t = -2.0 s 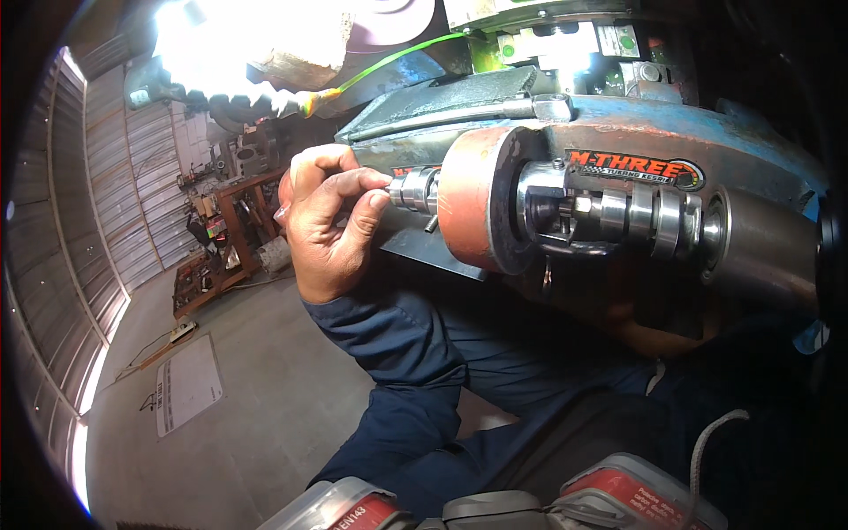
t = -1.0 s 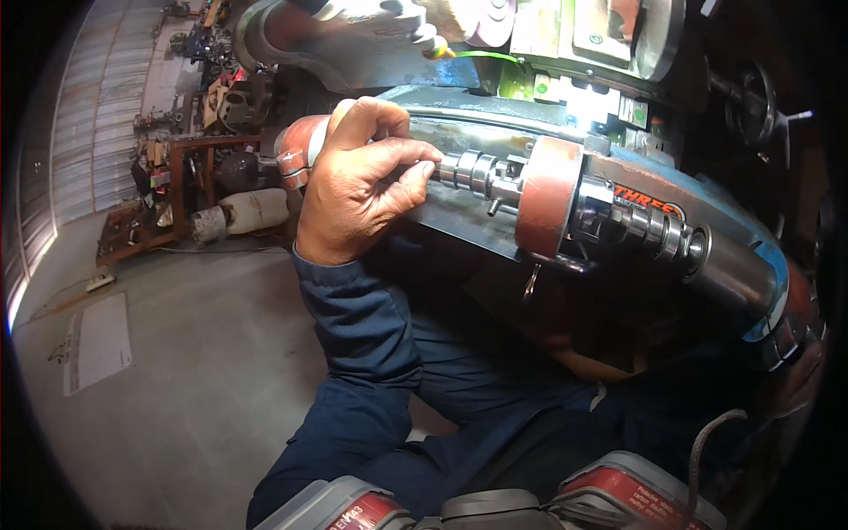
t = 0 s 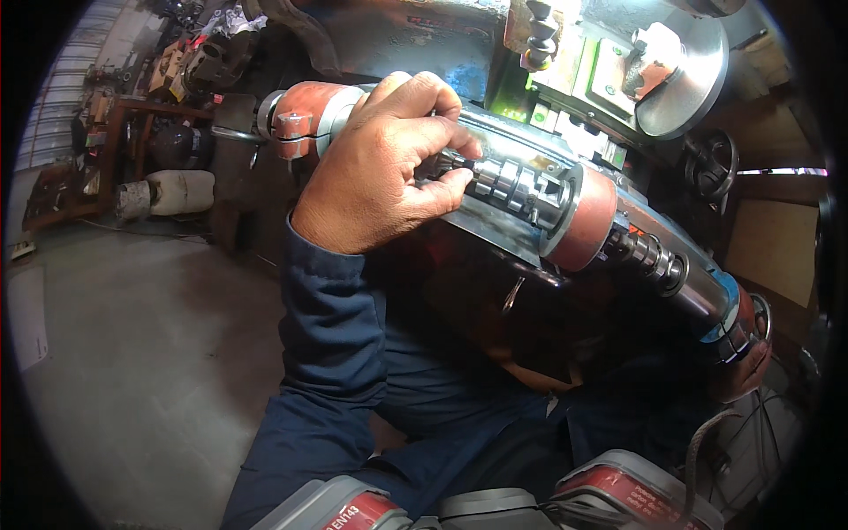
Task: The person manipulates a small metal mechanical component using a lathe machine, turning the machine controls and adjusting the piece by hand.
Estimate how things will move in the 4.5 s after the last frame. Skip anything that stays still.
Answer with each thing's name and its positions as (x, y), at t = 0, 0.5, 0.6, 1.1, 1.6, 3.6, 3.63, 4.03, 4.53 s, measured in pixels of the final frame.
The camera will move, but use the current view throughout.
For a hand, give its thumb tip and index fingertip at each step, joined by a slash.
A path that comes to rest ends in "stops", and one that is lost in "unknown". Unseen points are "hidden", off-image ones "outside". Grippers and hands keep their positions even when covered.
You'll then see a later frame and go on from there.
small metal pin: (469, 166) (477, 163) (477, 163) (471, 164) hidden (655, 400) (657, 400) (654, 392) (662, 414)
left hand: (458, 167)/(468, 150) (465, 166)/(469, 153) (463, 166)/(468, 153) (461, 167)/(465, 151) (419, 122)/(420, 112) (660, 398)/(657, 395) (660, 398)/(658, 395) (659, 387)/(657, 387) (668, 409)/(664, 409)
right hand: (766, 346)/(761, 323) (766, 347)/(763, 324) (765, 347)/(762, 323) (761, 343)/(760, 319) (754, 342)/(763, 320) (689, 442)/(692, 441) (689, 440)/(693, 439) (687, 453)/(690, 456) (686, 412)/(694, 409)

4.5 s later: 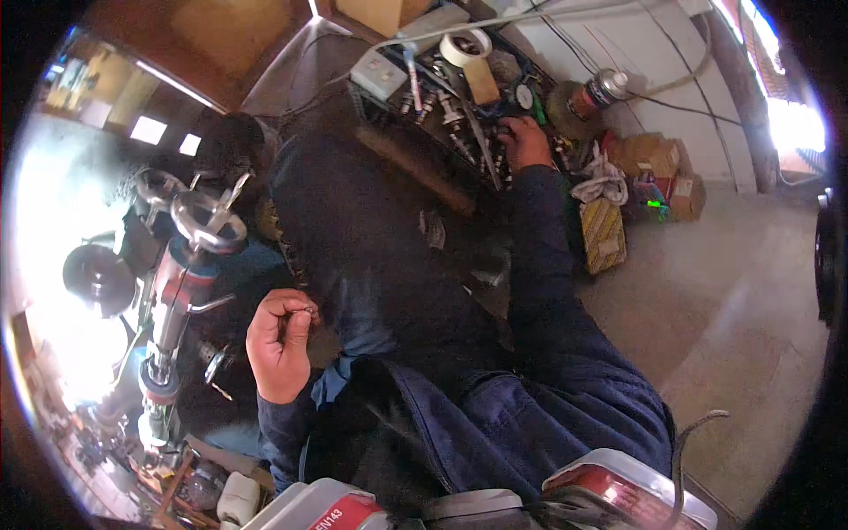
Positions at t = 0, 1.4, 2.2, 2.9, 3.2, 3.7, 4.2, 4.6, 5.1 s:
steel drill chuck: hidden (270, 294) (286, 299) (281, 308) (294, 301) (273, 313) (273, 311) (270, 319) (268, 321)
small metal pin: (310, 310) (238, 318) (256, 317) (262, 324) (259, 325) (254, 328) (249, 331) (254, 336) (238, 341)
left hand: (299, 308)/(303, 309) (234, 328)/(231, 320) (252, 319)/(245, 318) (255, 321)/(246, 326) (260, 323)/(247, 329) (245, 324)/(239, 333) (238, 323)/(234, 335) (243, 323)/(236, 337) (236, 328)/(229, 337)
right hand: (504, 134)/(504, 120) (283, 298)/(271, 276) (297, 306)/(283, 274) (291, 282)/(260, 261) (300, 259)/(268, 282) (282, 317)/(255, 271) (281, 336)/(262, 279) (280, 347)/(267, 292) (279, 342)/(259, 302)

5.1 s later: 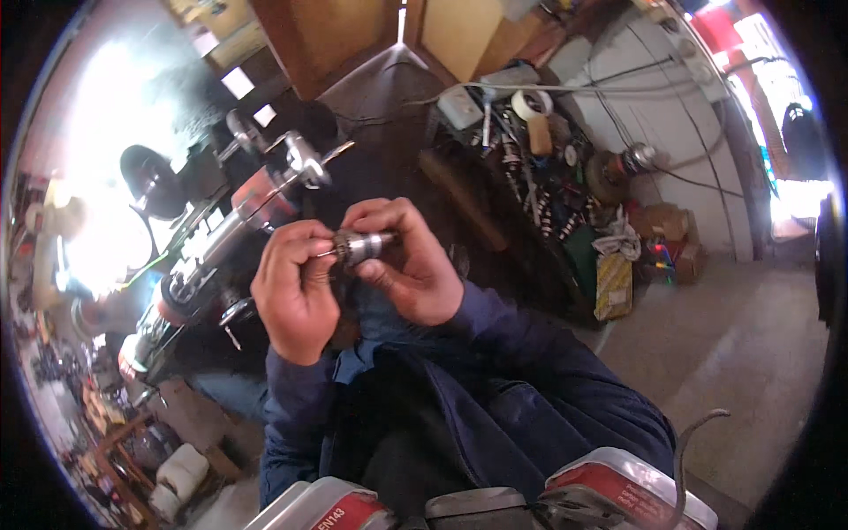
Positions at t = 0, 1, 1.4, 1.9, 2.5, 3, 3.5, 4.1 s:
steel drill chuck: (360, 246) (361, 286) (355, 299) (355, 277) (352, 277) (349, 287) stops
small metal pin: (326, 253) hidden hidden (370, 252) (363, 266) (356, 276) stops
left hand: (329, 242)/(321, 245) (349, 250)/(354, 257) (347, 262)/(355, 269) (327, 254)/(367, 261) (360, 295)/(362, 264) (384, 306)/(337, 265) (373, 306)/(337, 272) (368, 295)/(340, 272)
right hand: (360, 270)/(362, 226) (381, 246)/(364, 227) (370, 269)/(359, 260) (379, 248)/(374, 240) (376, 262)/(370, 254) (373, 271)/(364, 263) stops

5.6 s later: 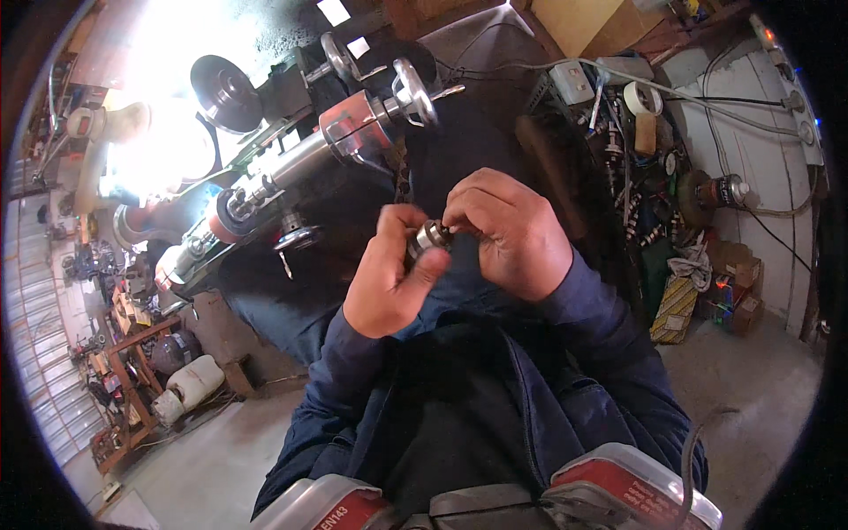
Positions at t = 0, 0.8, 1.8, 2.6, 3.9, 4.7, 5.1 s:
left hand: (453, 254)/(421, 224) (440, 256)/(426, 234) (448, 269)/(422, 237) (435, 268)/(423, 238) (417, 253)/(434, 243) (430, 255)/(430, 245) (397, 231)/(447, 242)
right hand: (471, 224)/(460, 218) (465, 227)/(455, 223) (466, 243)/(451, 230) (463, 243)/(450, 231) (454, 249)/(453, 229) (458, 249)/(456, 232) (464, 244)/(447, 225)

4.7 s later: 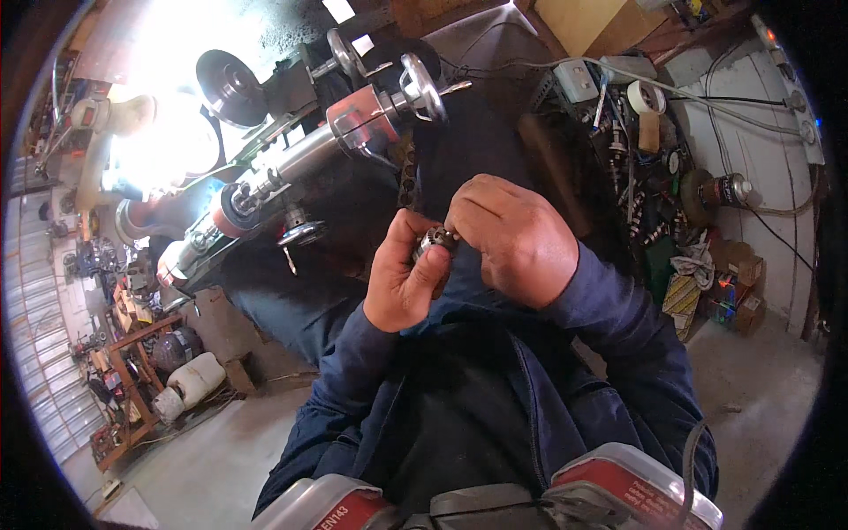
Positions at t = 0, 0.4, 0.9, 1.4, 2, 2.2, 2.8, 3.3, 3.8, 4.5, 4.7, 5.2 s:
steel drill chuck: (435, 244) (440, 245) (442, 251) (437, 253) (439, 248) (439, 254) (448, 255) (439, 257) (420, 254) (380, 233) (414, 228) (449, 216)
small metal pin: (451, 232) (450, 231) hidden hidden hidden hidden hidden hidden (423, 232) (371, 200) (395, 199) (442, 197)
left hand: (439, 248)/(438, 239) (406, 224)/(455, 236) (402, 225)/(461, 248) (394, 222)/(451, 241) (402, 219)/(449, 239) (396, 215)/(460, 239) (413, 228)/(466, 250) (401, 214)/(463, 246) (381, 217)/(439, 259) (363, 195)/(396, 234) (384, 200)/(425, 199) (430, 192)/(450, 199)
right hand: (466, 242)/(465, 225) (473, 237)/(457, 218) (473, 247)/(457, 228) (469, 241)/(450, 226) (464, 239)/(455, 222) (473, 239)/(455, 224) (466, 241)/(460, 227) (465, 236)/(452, 221) (488, 205)/(446, 157) (476, 232)/(509, 165) (479, 239)/(508, 181) (601, 187)/(601, 177)

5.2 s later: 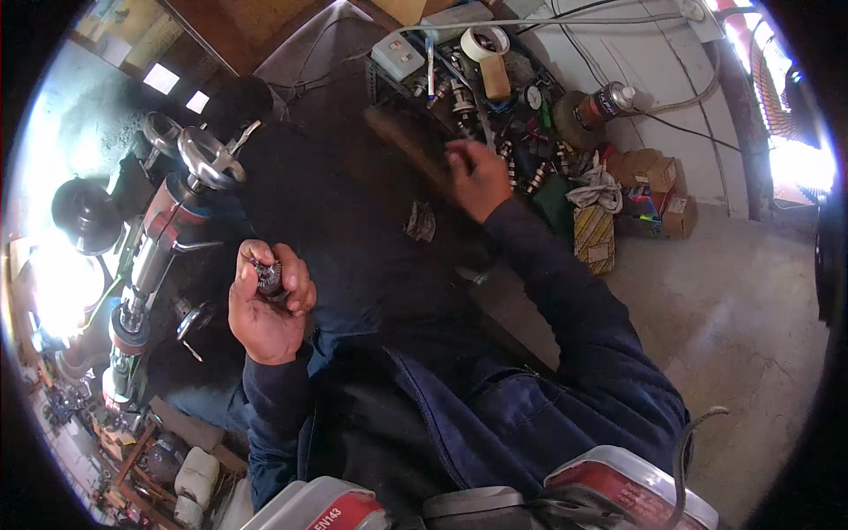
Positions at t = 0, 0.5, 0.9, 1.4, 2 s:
steel drill chuck: (269, 277) (285, 265) (256, 276) (243, 312) (227, 333)
small metal pin: (256, 262) (273, 244) (244, 253) (233, 292) hidden
left hand: (240, 265)/(266, 259) (256, 241)/(279, 245) (229, 253)/(254, 256) (217, 301)/(243, 294) (201, 320)/(224, 302)
right hand: (453, 157)/(452, 146) (497, 112)/(509, 116) (524, 95)/(529, 91) (249, 289)/(230, 284) (225, 314)/(212, 314)

